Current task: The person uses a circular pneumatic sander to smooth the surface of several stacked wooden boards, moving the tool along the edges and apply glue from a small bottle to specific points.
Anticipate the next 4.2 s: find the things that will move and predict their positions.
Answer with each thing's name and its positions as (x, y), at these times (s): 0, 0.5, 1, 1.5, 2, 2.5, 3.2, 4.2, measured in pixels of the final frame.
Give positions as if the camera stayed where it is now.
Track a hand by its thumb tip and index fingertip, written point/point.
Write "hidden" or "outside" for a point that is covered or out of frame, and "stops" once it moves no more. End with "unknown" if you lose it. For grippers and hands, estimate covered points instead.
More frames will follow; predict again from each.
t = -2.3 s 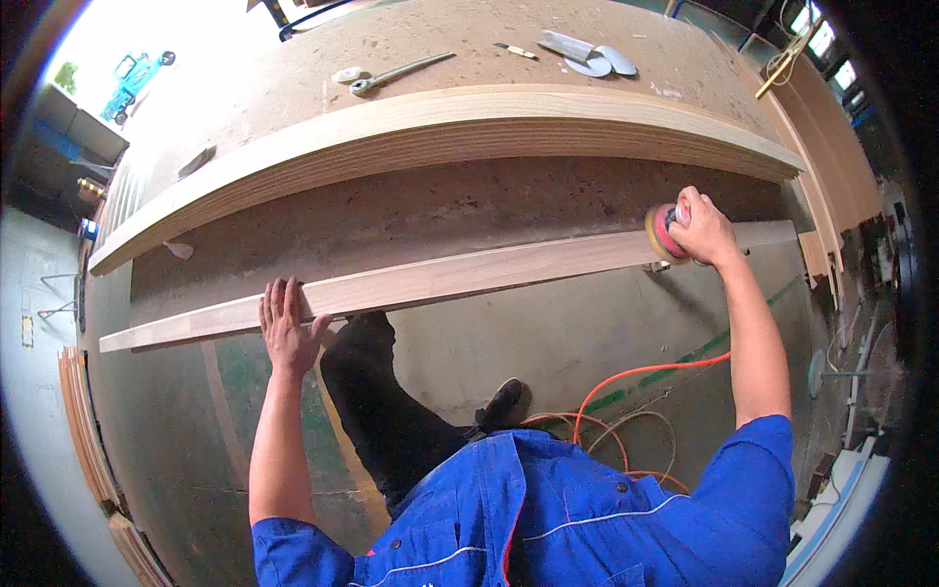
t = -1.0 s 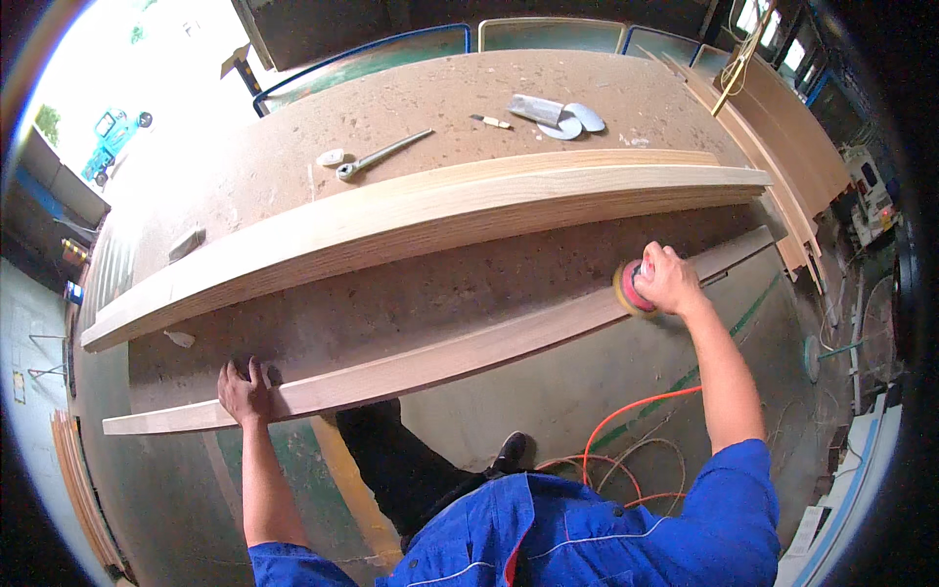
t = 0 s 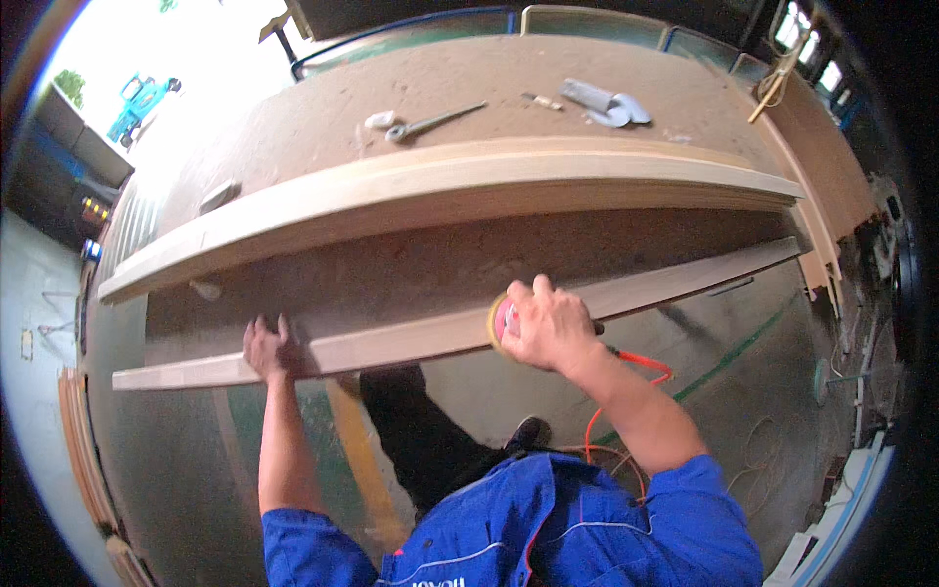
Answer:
pink and yellow pneumatic sander: (514, 323) (445, 329) (394, 342) (361, 346) (338, 352) (343, 349) (390, 336) (479, 318)
long narrow wooden board: (458, 333) (432, 338) (481, 327) (483, 325) (456, 332) (453, 332) (422, 334) (420, 335)
left hand: (281, 316)/(257, 318) (283, 315)/(259, 316) (286, 314)/(265, 314) stops
right hand: (508, 329)/(522, 295) (444, 334)/(449, 302) (390, 340)/(396, 316) (357, 346)/(363, 319) (333, 355)/(343, 323) (337, 349)/(352, 317) (385, 334)/(403, 301) (476, 307)/(497, 279)

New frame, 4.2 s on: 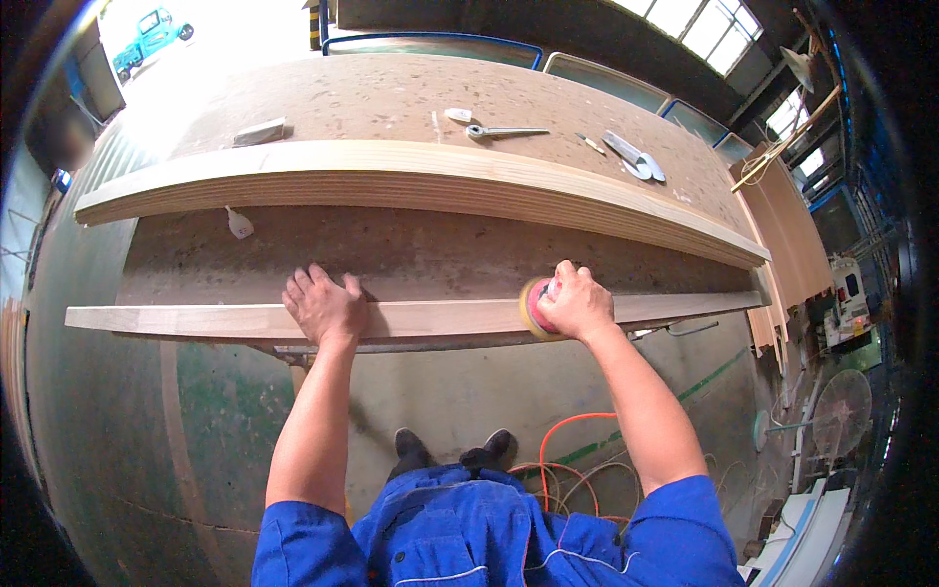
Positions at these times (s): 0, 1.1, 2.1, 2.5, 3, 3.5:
pink and yellow pneumatic sander: (543, 307) (602, 303) (666, 303) (689, 303) (680, 303) (538, 312)
long narrow wooden board: (477, 317) (488, 320) (502, 326) (512, 331) (516, 331) (443, 324)
left hand: (344, 276)/(311, 268) (336, 279)/(303, 268) (318, 277)/(289, 266) (301, 277)/(275, 267) (308, 277)/(284, 269) (334, 293)/(315, 268)
right hand: (545, 295)/(562, 276) (605, 290)/(619, 276) (672, 291)/(680, 284) (695, 291)/(703, 286) (687, 292)/(694, 285) (542, 311)/(555, 286)

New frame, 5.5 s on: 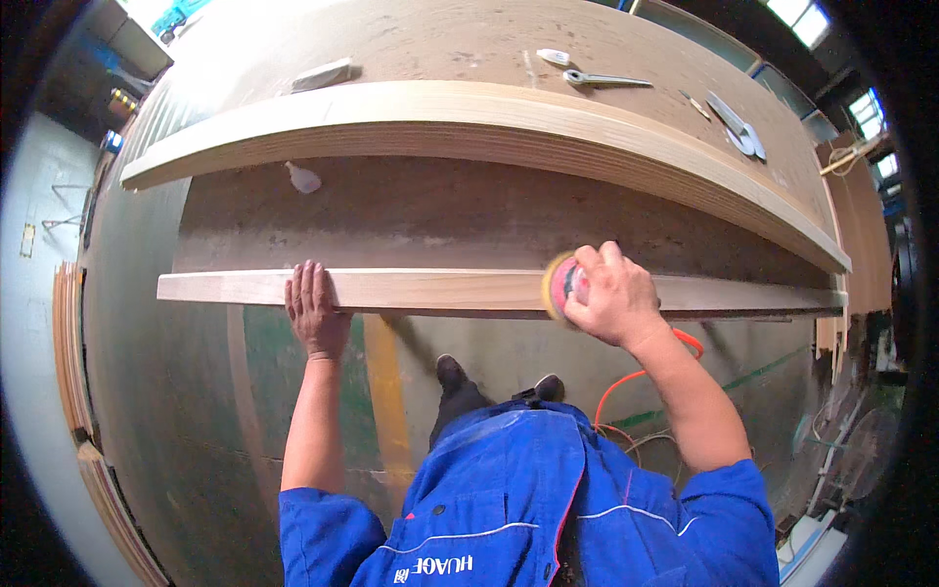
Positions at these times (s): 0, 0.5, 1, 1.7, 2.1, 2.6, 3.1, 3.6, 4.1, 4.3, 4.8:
pink and yellow pneumatic sander: (569, 288) (398, 284) (455, 283) (643, 289) (708, 295) (662, 297) (536, 300) (564, 301) (623, 291) (706, 296) (621, 282)
long narrow wooden board: (546, 291) (581, 283) (583, 288) (562, 292) (558, 292) (558, 295) (581, 289) (568, 294) (551, 289) (555, 290) (567, 295)
right hand: (574, 295)/(584, 264) (399, 289)/(405, 257) (454, 285)/(466, 258) (650, 289)/(663, 266) (714, 289)/(727, 271) (668, 302)/(683, 276) (534, 306)/(555, 282) (568, 300)/(586, 283) (625, 290)/(644, 271) (708, 291)/(721, 273) (629, 283)/(642, 255)

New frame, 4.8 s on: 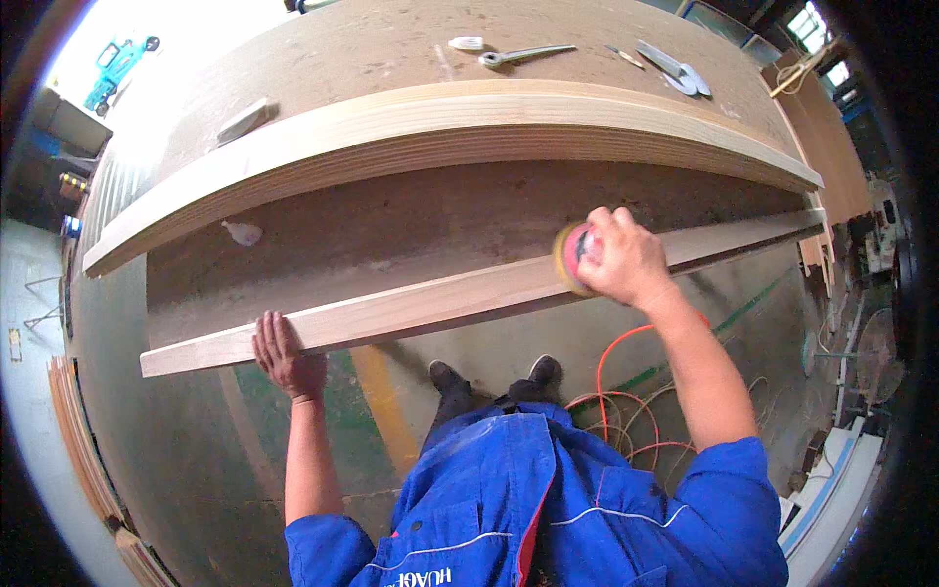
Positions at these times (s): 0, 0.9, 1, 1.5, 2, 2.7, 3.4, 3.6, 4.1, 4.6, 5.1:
pink and yellow pneumatic sander: (581, 257) (384, 315) (373, 317) (300, 328) (222, 347) (280, 324) (276, 324) (291, 319) (362, 301) (474, 278) (447, 281)
long narrow wooden board: (536, 277) (550, 257) (550, 257) (550, 257) (268, 347) (272, 340) (276, 331) (288, 328) (316, 319) (326, 317) (326, 317)
small white glue bottle: (244, 233) (244, 233) (244, 233) (244, 233) (244, 233) (244, 233) (244, 233) (244, 233) (244, 233) (244, 233) (229, 280)
left hand: (303, 331)/(278, 313) (335, 433)/(291, 417) (336, 435)/(293, 421) (245, 395)/(211, 388) (162, 358)/(147, 357) (189, 352)/(169, 346) (191, 350)/(173, 340) (193, 351)/(173, 340) (190, 348)/(170, 339) (255, 260)/(231, 233) (244, 280)/(237, 275)
right hand: (589, 257)/(597, 225) (385, 323)/(384, 277) (375, 326)/(372, 279) (300, 337)/(300, 297) (225, 355)/(223, 321) (281, 332)/(284, 296) (277, 332)/(285, 296) (293, 326)/(303, 290) (364, 302)/(382, 265) (476, 270)/(499, 240) (451, 274)/(472, 241)

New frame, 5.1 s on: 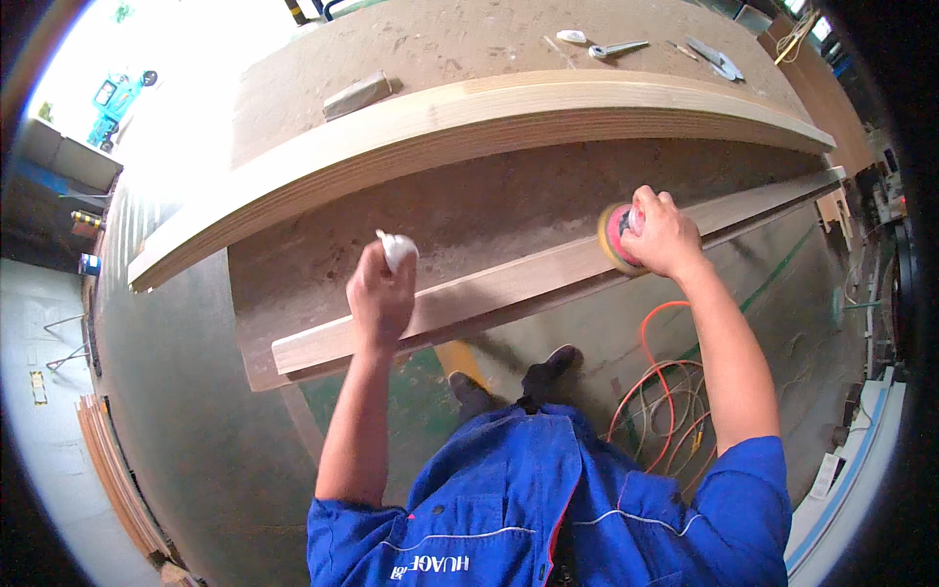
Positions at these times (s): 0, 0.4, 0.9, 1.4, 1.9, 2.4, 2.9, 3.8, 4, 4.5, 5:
pink and yellow pneumatic sander: (624, 238) (531, 271) (550, 268) (546, 269) (526, 272) (429, 304) (459, 292) (406, 304) (376, 318) (307, 347) (282, 358)
long narrow wooden board: (594, 257) (594, 257) (594, 257) (594, 257) (594, 257) (594, 257) (594, 257) (585, 265) (566, 276) (636, 230) (636, 230)
small white glue bottle: (398, 252) (435, 345) (438, 336) (434, 336) (385, 323) (304, 265) (301, 272) stops
left hand: (409, 255)/(395, 252) (444, 350)/(430, 347) (449, 340)/(430, 347) (446, 335)/(428, 345) (395, 328)/(383, 323) (316, 265)/(305, 261) (308, 295)/(276, 284) (300, 335)/(285, 321) (291, 348)/(272, 332) (302, 422)/(278, 412) (293, 404)/(253, 381)
right hand: (629, 230)/(640, 202) (539, 278)/(547, 239) (555, 273)/(566, 234) (555, 270)/(563, 233) (529, 276)/(540, 238) (432, 305)/(437, 267) (462, 298)/(468, 255) (408, 309)/(411, 270) (376, 323)/(375, 285) (309, 351)/(304, 316) (281, 360)/(276, 328)

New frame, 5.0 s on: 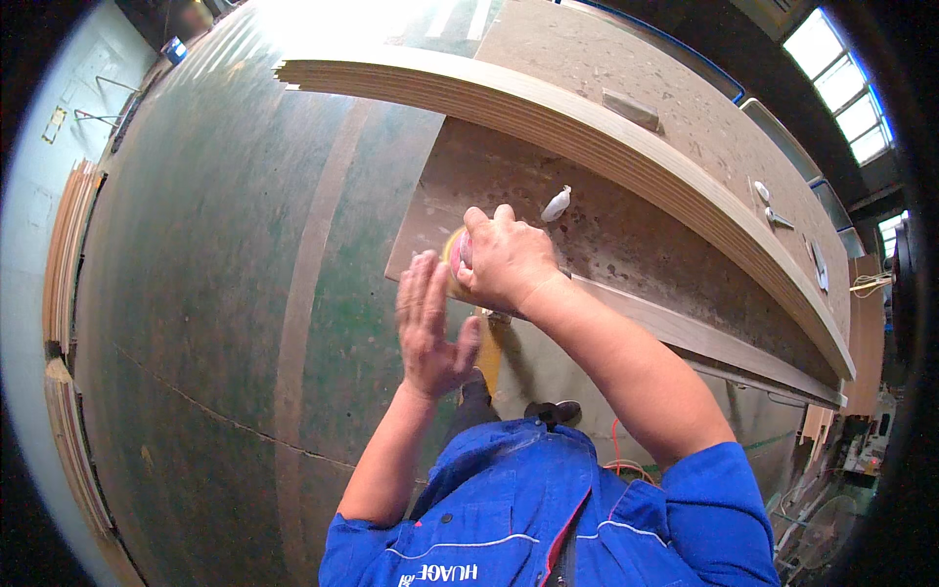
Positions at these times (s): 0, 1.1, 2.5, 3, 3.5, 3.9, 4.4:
pink and yellow pneumatic sander: (467, 261) (491, 267) (581, 284) (625, 294) (673, 310) (713, 326) (749, 342)
left hand: (479, 318)/(447, 265) (588, 345)/(569, 268) (648, 368)/(639, 296) (677, 380)/(674, 313) (709, 394)/(711, 334) (738, 407)/(743, 353) (769, 415)/(776, 371)

